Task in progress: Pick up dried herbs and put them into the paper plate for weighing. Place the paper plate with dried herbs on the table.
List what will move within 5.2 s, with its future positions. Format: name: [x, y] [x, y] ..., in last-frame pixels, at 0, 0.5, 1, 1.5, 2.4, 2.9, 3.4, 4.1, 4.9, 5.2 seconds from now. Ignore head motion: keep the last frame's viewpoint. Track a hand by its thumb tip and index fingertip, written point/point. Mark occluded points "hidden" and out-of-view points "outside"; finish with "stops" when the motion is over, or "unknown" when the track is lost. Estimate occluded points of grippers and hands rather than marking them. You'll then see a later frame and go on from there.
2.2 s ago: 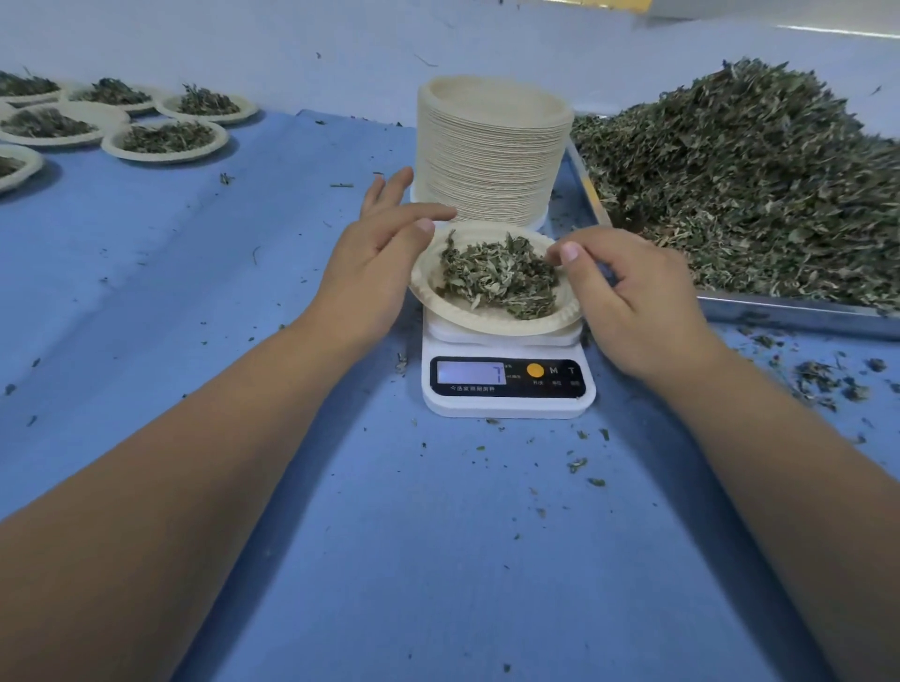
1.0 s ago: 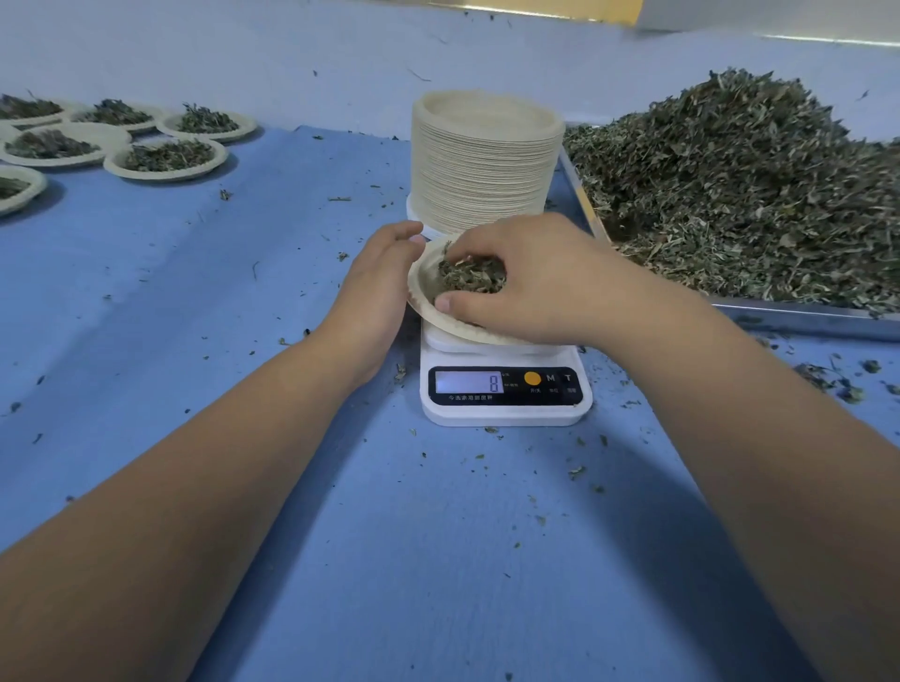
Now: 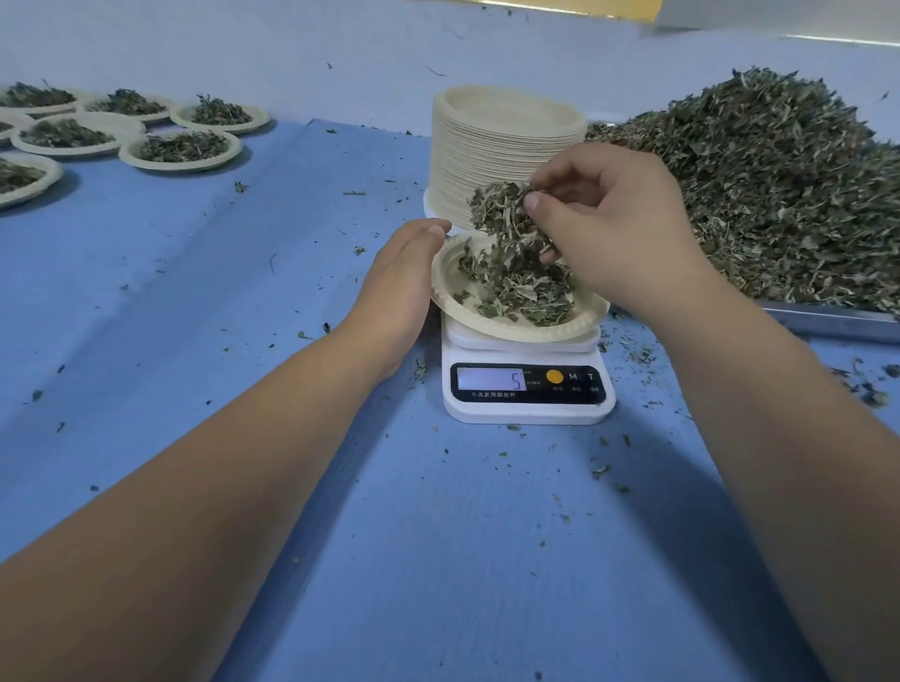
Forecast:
beige paper plate: [519, 288] [519, 288] [519, 288] [519, 288] [519, 288] [519, 288] [519, 288] [519, 288] [357, 229] [143, 247]
pinch of dried herbs: [506, 214] [522, 238] [520, 223] [518, 226] hidden hidden hidden hidden hidden hidden
left hand: [437, 231]/[462, 227] [445, 230]/[470, 218] [463, 238]/[491, 215] [488, 254]/[505, 246] [478, 256]/[505, 237] [485, 266]/[503, 281] [471, 248]/[497, 244] [418, 232]/[436, 218] [272, 210]/[299, 191] [60, 235]/[72, 231]
right hand: [531, 201]/[528, 193] [518, 214]/[529, 208] [536, 225]/[530, 207] [534, 230]/[526, 215] [655, 247]/[644, 258] [535, 264]/[524, 254] [588, 248]/[566, 241] [639, 244]/[635, 253] [421, 269]/[431, 237] [176, 276]/[205, 256]

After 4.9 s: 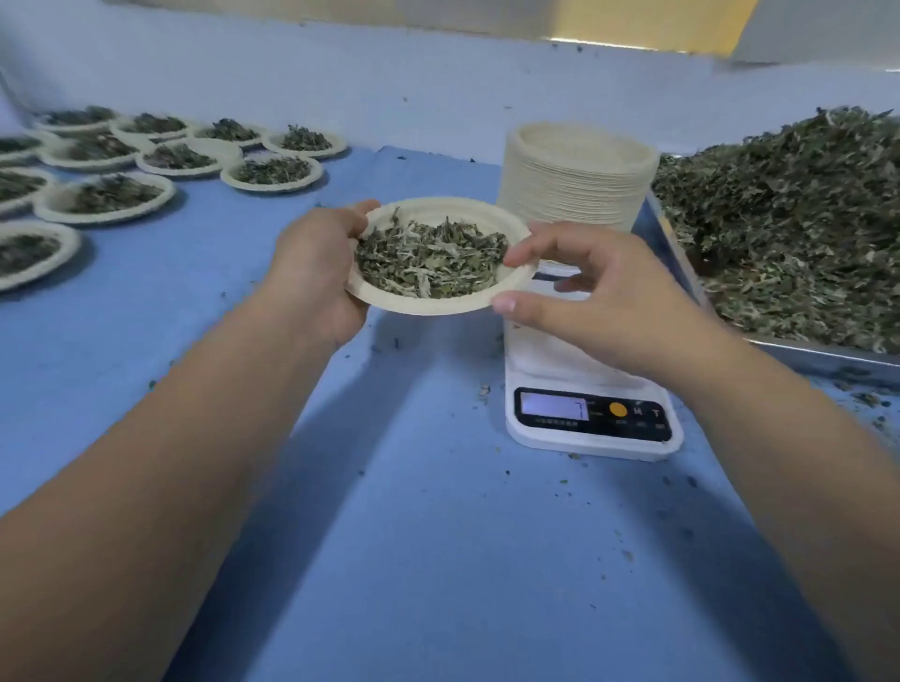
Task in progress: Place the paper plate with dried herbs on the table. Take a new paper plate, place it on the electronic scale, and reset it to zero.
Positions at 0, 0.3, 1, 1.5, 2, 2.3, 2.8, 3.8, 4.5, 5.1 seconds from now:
beige paper plate: [436, 256] [239, 261] [181, 212] [230, 211] stops
beige paper plate: hidden hidden hidden hidden [615, 146] [637, 144] [635, 140] [653, 207] [584, 304] [576, 317]
left hand: [359, 234]/[383, 218] [181, 247]/[191, 245] [139, 250]/[143, 223] [351, 199]/[382, 170] [576, 166]/[598, 167] [577, 161]/[585, 182] [575, 160]/[618, 144] [537, 217]/[573, 200] [480, 289]/[517, 272] [466, 298]/[487, 279]
right hand: [499, 298]/[506, 268] [275, 289]/[298, 273] [209, 230]/[251, 216] [368, 187]/[356, 171] [701, 283]/[713, 286] [693, 288]/[713, 297] [691, 292]/[712, 291] [703, 278]/[752, 226] [687, 301]/[670, 261] [707, 303]/[684, 261]

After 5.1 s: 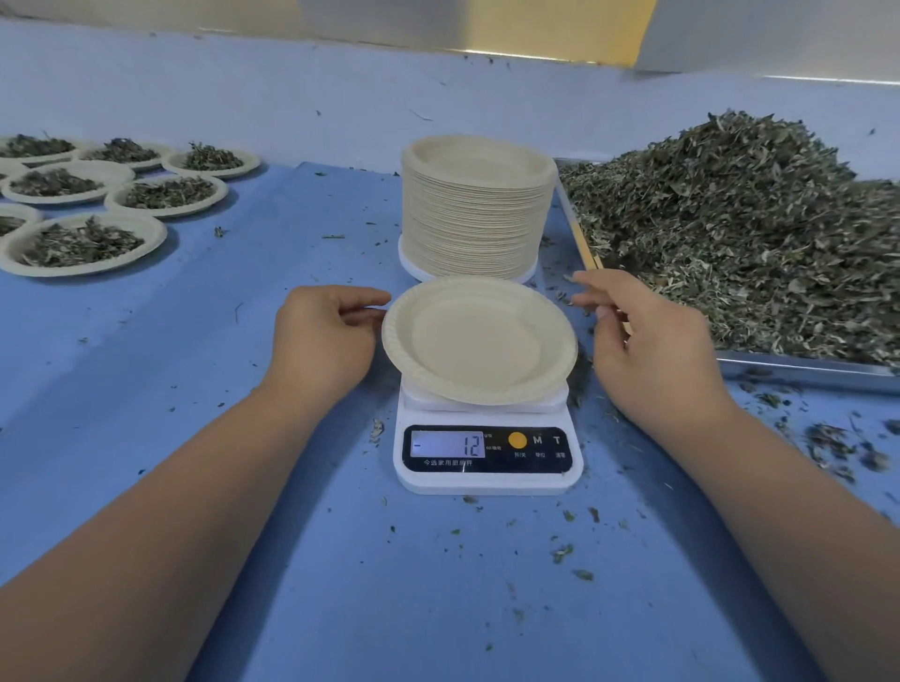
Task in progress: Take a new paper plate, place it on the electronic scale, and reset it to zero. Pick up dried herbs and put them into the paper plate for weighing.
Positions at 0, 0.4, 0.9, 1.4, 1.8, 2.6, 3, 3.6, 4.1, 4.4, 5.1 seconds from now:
handful of dried herbs: hidden hidden hidden hidden [621, 299] [624, 305] [629, 299] [468, 291] [479, 329] stops
left hand: [366, 325]/[388, 303] [355, 285]/[382, 289] [357, 271]/[393, 284] [352, 277]/[380, 274] [357, 275]/[379, 268] [359, 278]/[380, 273] [364, 278]/[387, 273] [368, 282]/[394, 281] [377, 283]/[414, 290] [383, 281]/[416, 288] [406, 277]/[417, 262]
right hand: [609, 315]/[582, 273] [600, 289]/[604, 260] [589, 270]/[608, 334] [600, 266]/[623, 312] [614, 289]/[654, 322] [628, 274]/[648, 318] [642, 263]/[650, 309] [452, 242]/[473, 278] [512, 276]/[494, 279] [604, 302]/[616, 312] [611, 327]/[597, 288]

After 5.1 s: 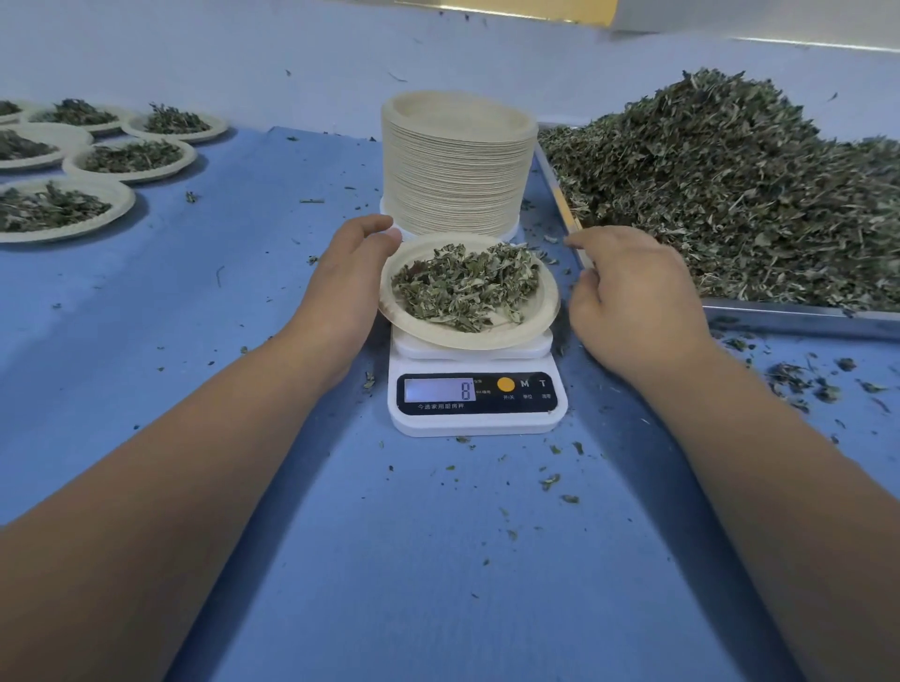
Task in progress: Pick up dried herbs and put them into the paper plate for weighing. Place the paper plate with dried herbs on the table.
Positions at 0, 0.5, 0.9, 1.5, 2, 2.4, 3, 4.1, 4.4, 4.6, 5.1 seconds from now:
beige paper plate: [470, 290] [457, 292] [456, 294] [456, 294] [456, 294] [456, 294] [452, 294] outside outside outside outside
handful of dried herbs: [467, 285] [452, 286] [453, 291] [453, 291] [453, 291] [453, 291] [447, 291] outside outside outside outside
pinch of dried herbs: hidden hidden hidden [494, 258] [607, 213] hidden hidden hidden hidden hidden hidden
left hand: [393, 231]/[403, 218] [393, 235]/[412, 248] [375, 224]/[394, 222] [342, 203]/[391, 221] [366, 212]/[390, 217] [364, 218]/[393, 225] [384, 235]/[400, 232] outside outside outside [359, 192]/[367, 147]
right hand: [592, 278]/[578, 242] [565, 293]/[526, 260] [522, 263]/[506, 233] [486, 261]/[469, 255] [588, 207]/[584, 198] [579, 233]/[574, 228] [526, 252]/[541, 271] outside/[3, 306] outside outside [485, 235]/[467, 214]

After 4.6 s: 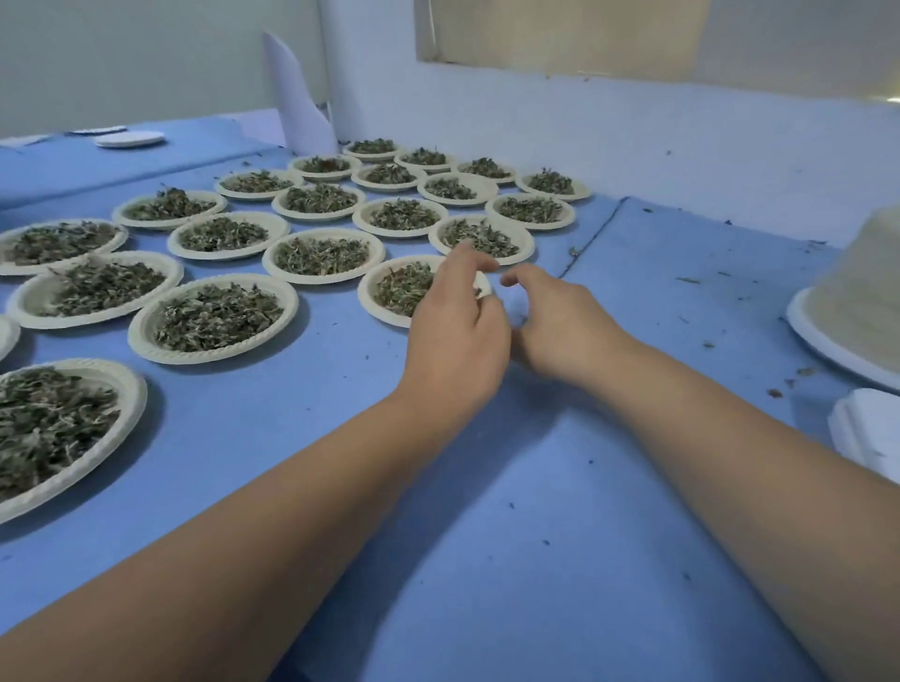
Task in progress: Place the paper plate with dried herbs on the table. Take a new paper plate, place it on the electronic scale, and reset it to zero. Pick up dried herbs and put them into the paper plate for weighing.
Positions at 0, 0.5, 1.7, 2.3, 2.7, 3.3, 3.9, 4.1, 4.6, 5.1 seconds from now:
left hand: [482, 299]/[497, 267] outside outside outside [846, 394]/outside [810, 329]/[834, 333] [825, 340]/[839, 347] [825, 347]/[837, 351] [791, 352]/[827, 353] [793, 356]/[834, 360]
right hand: [488, 330]/[502, 279] outside outside outside outside outside outside outside outside outside

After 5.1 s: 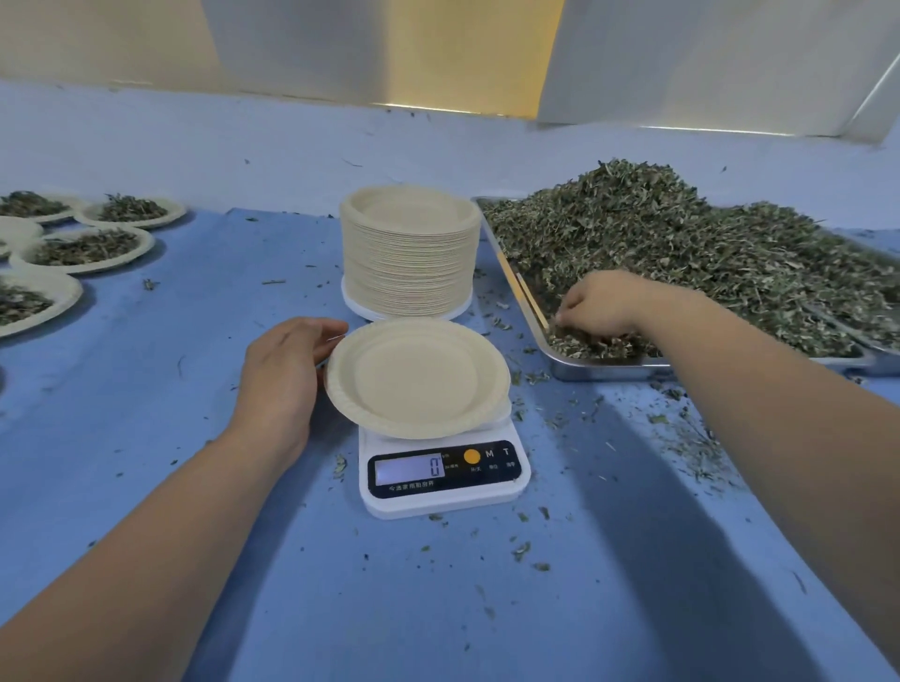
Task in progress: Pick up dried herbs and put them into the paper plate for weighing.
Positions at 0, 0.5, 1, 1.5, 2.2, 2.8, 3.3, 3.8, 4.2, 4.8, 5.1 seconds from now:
handful of dried herbs: hidden hidden [554, 327] [571, 324] [559, 307] [387, 384] [411, 384] stops
pinch of dried herbs: hidden hidden hidden hidden hidden hidden hidden hidden [405, 342] [411, 300] [439, 279]
left hand: [311, 333]/[340, 325] [312, 337]/[338, 329] [306, 334]/[330, 326] [308, 335]/[335, 327] [313, 337]/[338, 328] [310, 335]/[330, 324] [324, 331]/[348, 320] [362, 335]/[376, 328] [362, 341]/[392, 336] [357, 341]/[375, 316] [361, 345]/[391, 330]
right hand: [559, 313]/[567, 329] [532, 304]/[555, 344] [544, 306]/[569, 337] [570, 282]/[594, 311] [558, 273]/[577, 303] [357, 323]/[376, 323] [513, 301]/[502, 311] [401, 371]/[403, 316] [405, 338]/[393, 326] [424, 284]/[410, 270] [459, 261]/[446, 245]

